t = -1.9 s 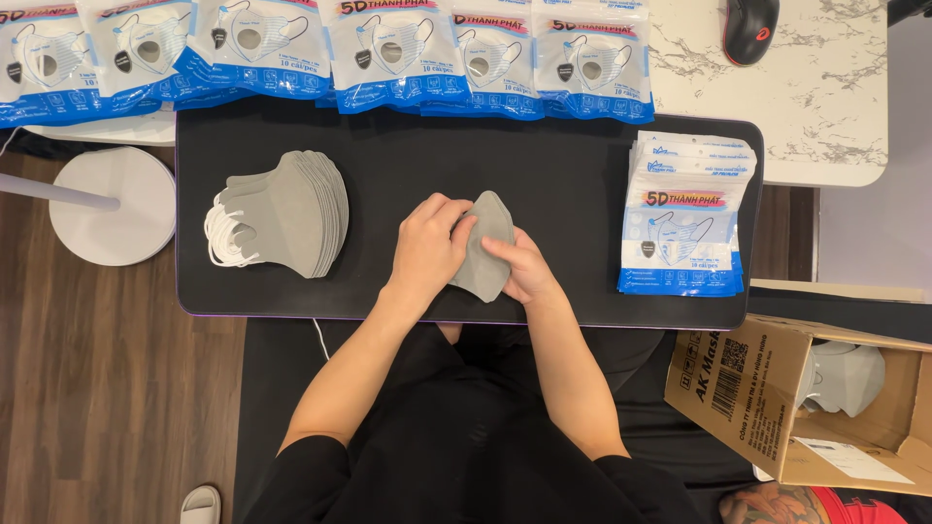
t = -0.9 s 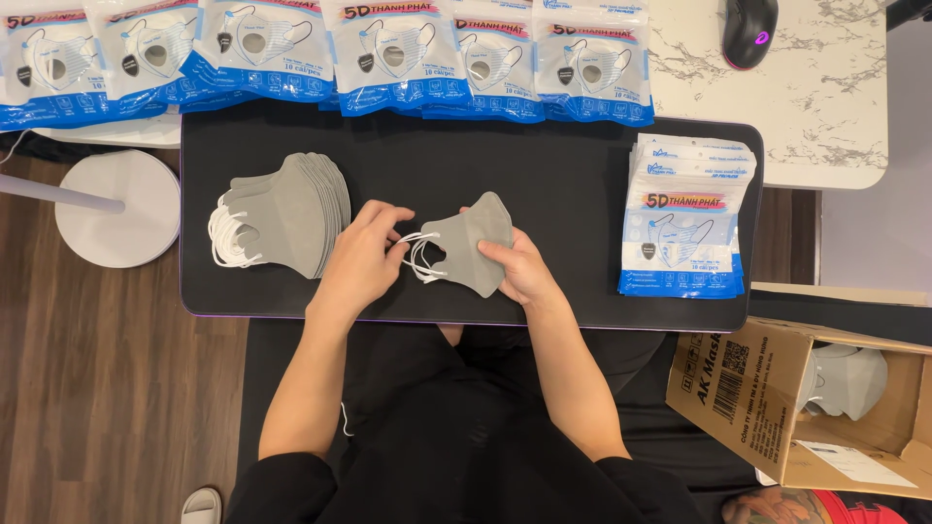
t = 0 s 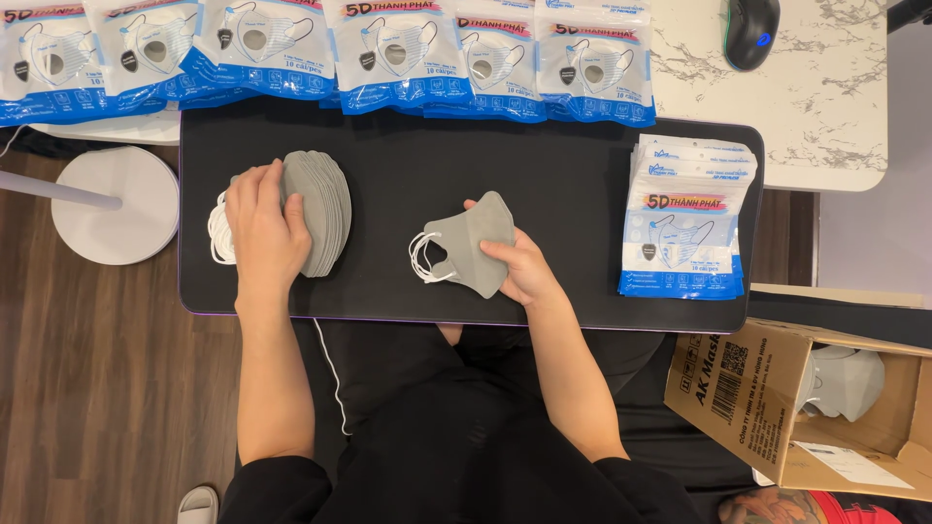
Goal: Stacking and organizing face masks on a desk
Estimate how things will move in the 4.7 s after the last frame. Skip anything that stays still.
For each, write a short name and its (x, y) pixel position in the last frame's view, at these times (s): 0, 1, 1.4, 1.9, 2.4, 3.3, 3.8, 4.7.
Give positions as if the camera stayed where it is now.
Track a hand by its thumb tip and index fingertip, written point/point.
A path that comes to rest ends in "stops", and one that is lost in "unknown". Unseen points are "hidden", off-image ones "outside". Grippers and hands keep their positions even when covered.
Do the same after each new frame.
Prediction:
bundle of gray face masks: (470, 246) (490, 230) (481, 252) (481, 251) (475, 249) (467, 263) (468, 263) (491, 228)
gray face mask: (299, 214) (450, 271) (481, 252) hidden hidden hidden hidden hidden
gray face mask: hidden (287, 217) (287, 217) (287, 217) (287, 217) (303, 215) (303, 213) (457, 269)
left hand: (291, 195)/(282, 169) (431, 242)/(430, 211) (469, 222)/(471, 209) (471, 219)/(474, 208) (448, 214)/(448, 204) (293, 190)/(284, 166) (294, 189)/(285, 171) (441, 244)/(439, 205)
right hand: (479, 248)/(467, 214) (479, 246)/(468, 220) (500, 227)/(480, 225) (479, 250)/(472, 226) (476, 244)/(469, 219) (473, 250)/(463, 234) (469, 251)/(463, 237) (479, 246)/(469, 211)

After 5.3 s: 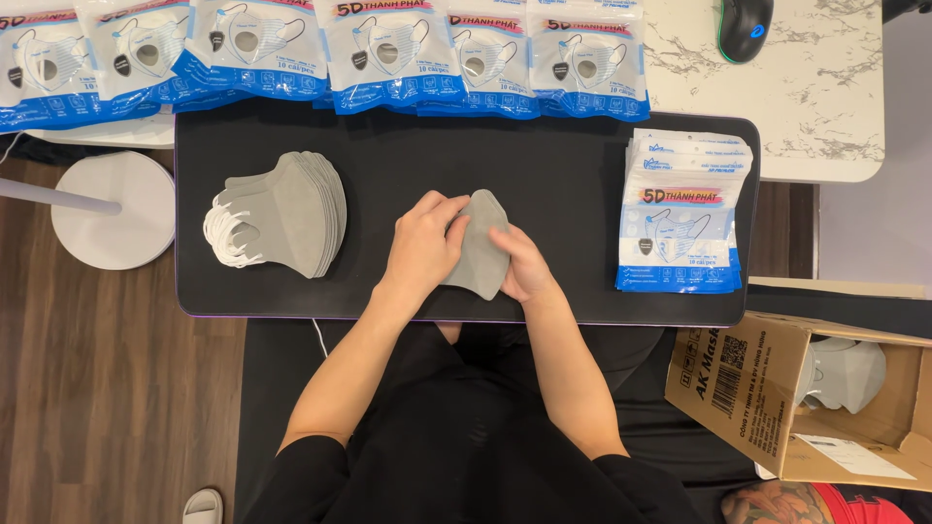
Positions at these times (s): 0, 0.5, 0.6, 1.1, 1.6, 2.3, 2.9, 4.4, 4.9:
bundle of gray face masks: (479, 249) (477, 246) (469, 247) (468, 247) (467, 247) (469, 247) (466, 245) (492, 214) (478, 213)
gray face mask: (282, 217) (282, 217) (282, 217) (282, 217) (282, 217) (294, 215) (292, 218) (489, 212) hidden
left hand: (463, 214)/(469, 201) (459, 212)/(455, 193) (431, 204)/(428, 182) (277, 190)/(266, 161) (285, 191)/(273, 169) (278, 185)/(273, 171) (284, 180)/(264, 183) (479, 184)/(480, 173) (319, 179)/(320, 163)
right hand: (493, 226)/(470, 214) (472, 240)/(467, 221) (470, 238)/(464, 219) (469, 239)/(464, 219) (470, 240)/(463, 221) (469, 240)/(464, 220) (468, 239)/(463, 218) (491, 207)/(481, 189) (479, 206)/(473, 183)

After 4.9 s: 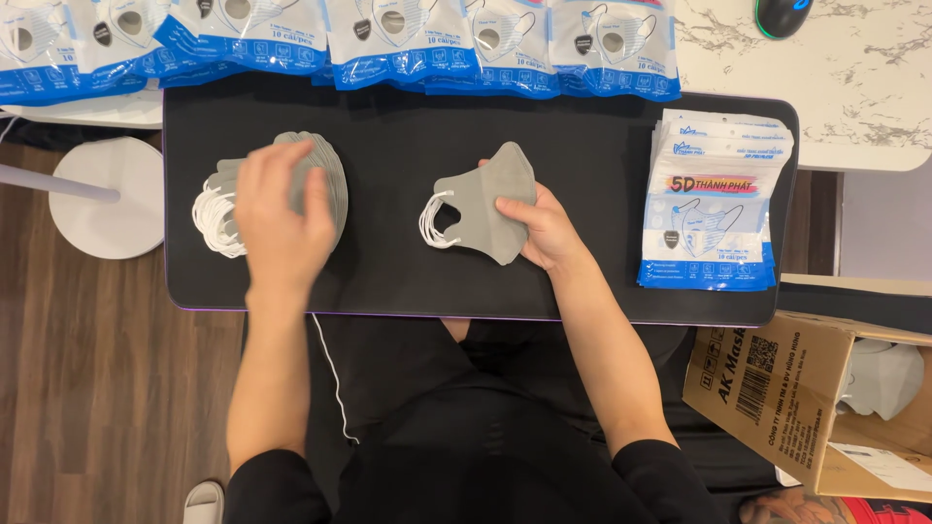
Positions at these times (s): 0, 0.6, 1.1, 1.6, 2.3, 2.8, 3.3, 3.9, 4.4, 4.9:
gray face mask: (296, 196) (296, 196) (295, 198) (289, 203) (495, 212) (501, 209) (498, 210) hidden hidden hidden
left hand: (313, 168)/(314, 149) (277, 156)/(281, 144) (279, 153)/(279, 156) (260, 156)/(260, 168) (484, 173)/(486, 160) (491, 165)/(494, 163) (493, 168)/(490, 162) (272, 156)/(278, 135) (280, 164)/(280, 150) (259, 169)/(259, 174)
right hand: (490, 197)/(484, 173) (490, 199)/(481, 177) (489, 197)/(481, 175) (490, 198)/(482, 177) (508, 190)/(492, 179) (507, 193)/(490, 180) (497, 202)/(492, 183) stops

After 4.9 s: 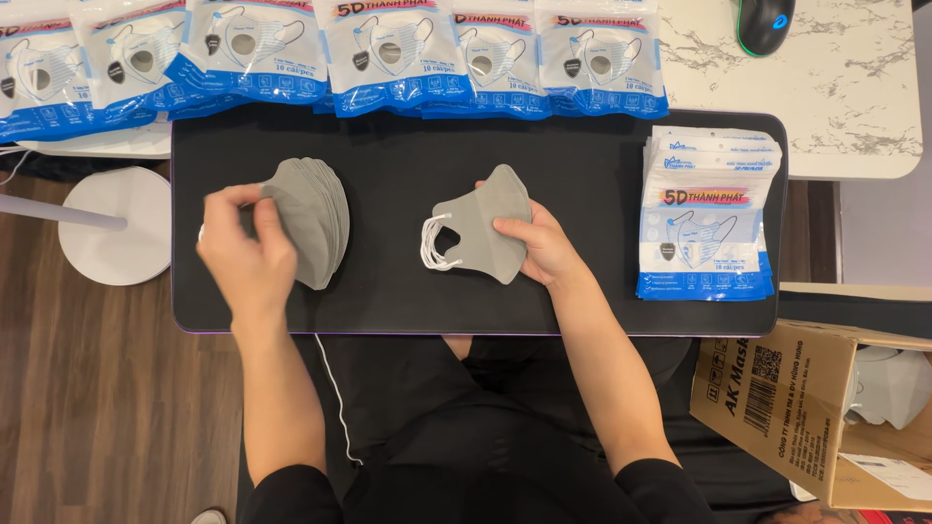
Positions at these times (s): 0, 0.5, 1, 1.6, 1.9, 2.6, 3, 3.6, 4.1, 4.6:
gray face mask: (301, 224) (485, 231) (500, 230) hidden hidden hidden hidden hidden hidden hidden
gray face mask: hidden (293, 227) (293, 227) (293, 227) (293, 227) (293, 227) (303, 225) (305, 224) (462, 244) (501, 231)
left hand: (265, 196)/(265, 201) (482, 204)/(478, 172) (489, 200)/(486, 184) (439, 190)/(428, 173) (303, 175)/(296, 161) (287, 181)/(290, 179) (290, 188)/(288, 186) (274, 187)/(268, 195) (447, 203)/(449, 181) (490, 192)/(491, 181)
right hand: (490, 219)/(483, 197) (499, 225)/(493, 208) (506, 210)/(488, 199) (490, 219)/(486, 199) (488, 218)/(485, 198) (485, 218)/(481, 197) (486, 220)/(484, 199) (487, 221)/(484, 199) (491, 224)/(486, 203) (508, 216)/(497, 204)

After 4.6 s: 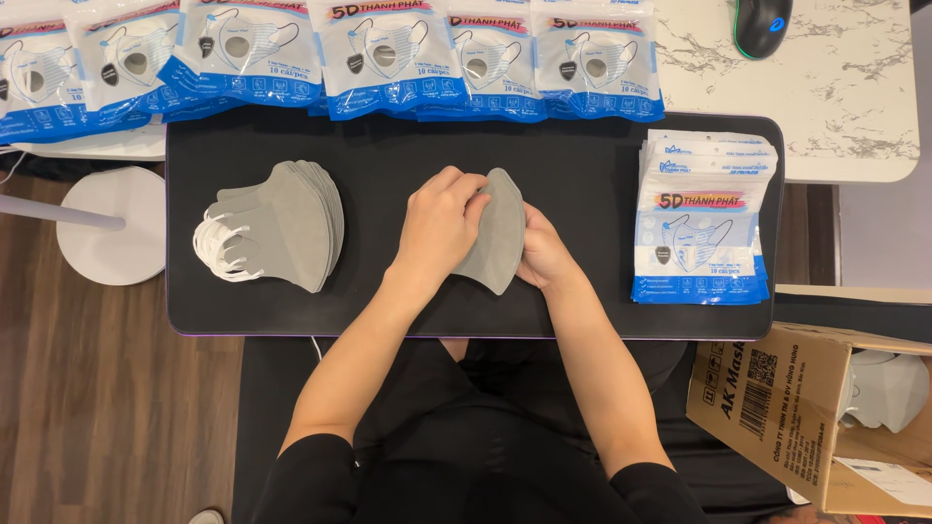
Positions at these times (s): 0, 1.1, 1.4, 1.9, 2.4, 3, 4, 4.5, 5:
bundle of gray face masks: (492, 233) (492, 232) (479, 233) (478, 231) (479, 231) (479, 231) (492, 232) (493, 231) (467, 227)
gray face mask: (281, 229) (281, 229) (281, 229) (281, 229) (297, 229) (294, 231) (486, 236) (497, 231) hidden
left hand: (483, 193)/(485, 182) (482, 204)/(475, 187) (393, 183)/(385, 169) (286, 183)/(288, 171) (290, 180)/(283, 182) (271, 180)/(269, 194) (478, 194)/(485, 179) (482, 192)/(485, 181) (571, 215)/(573, 195)
right hand: (503, 216)/(491, 205) (484, 228)/(481, 204) (480, 225)/(479, 201) (479, 225)/(480, 200) (480, 225)/(479, 200) (479, 225)/(479, 200) (496, 221)/(489, 204) (494, 216)/(481, 199) (482, 226)/(483, 209)

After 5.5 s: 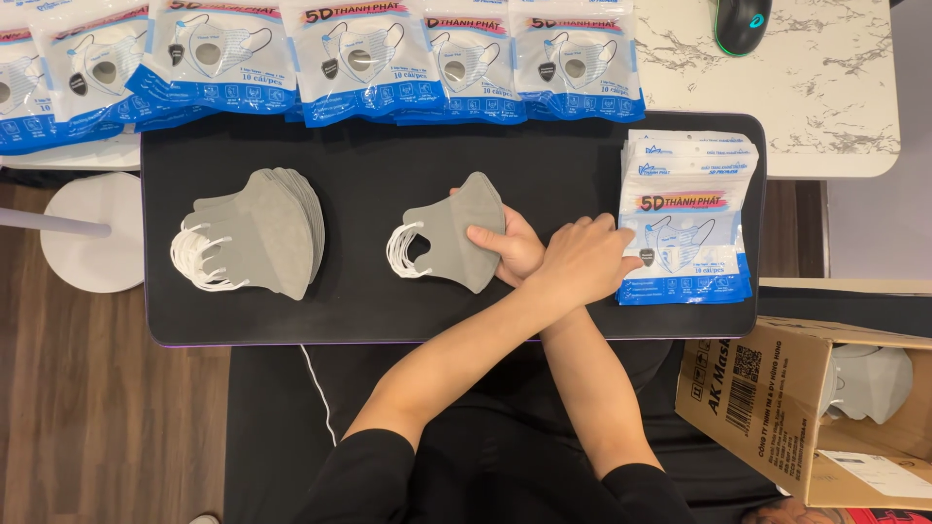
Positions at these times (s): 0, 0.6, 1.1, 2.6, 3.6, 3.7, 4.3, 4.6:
bundle of gray face masks: (459, 234) (448, 224) (486, 246) (478, 261) (483, 266) (488, 266) hidden hidden
blue and white mask pouch: (683, 221) (589, 244) (418, 217) (387, 231) (423, 204) (430, 208) (488, 222) (474, 221)
left hand: (635, 262)/(621, 249) (555, 220)/(563, 215) (431, 180)/(431, 179) (421, 242)/(437, 237) (458, 267)/(476, 236) (461, 274)/(479, 245) (508, 311)/(520, 291) (488, 283)/(507, 262)
right hand: (462, 225)/(461, 204) (462, 228)/(465, 207) (451, 237)/(449, 216) (478, 262)/(477, 251) (453, 273)/(473, 254) (456, 275)/(470, 263) (481, 264)/(495, 245) (486, 273)/(490, 234)

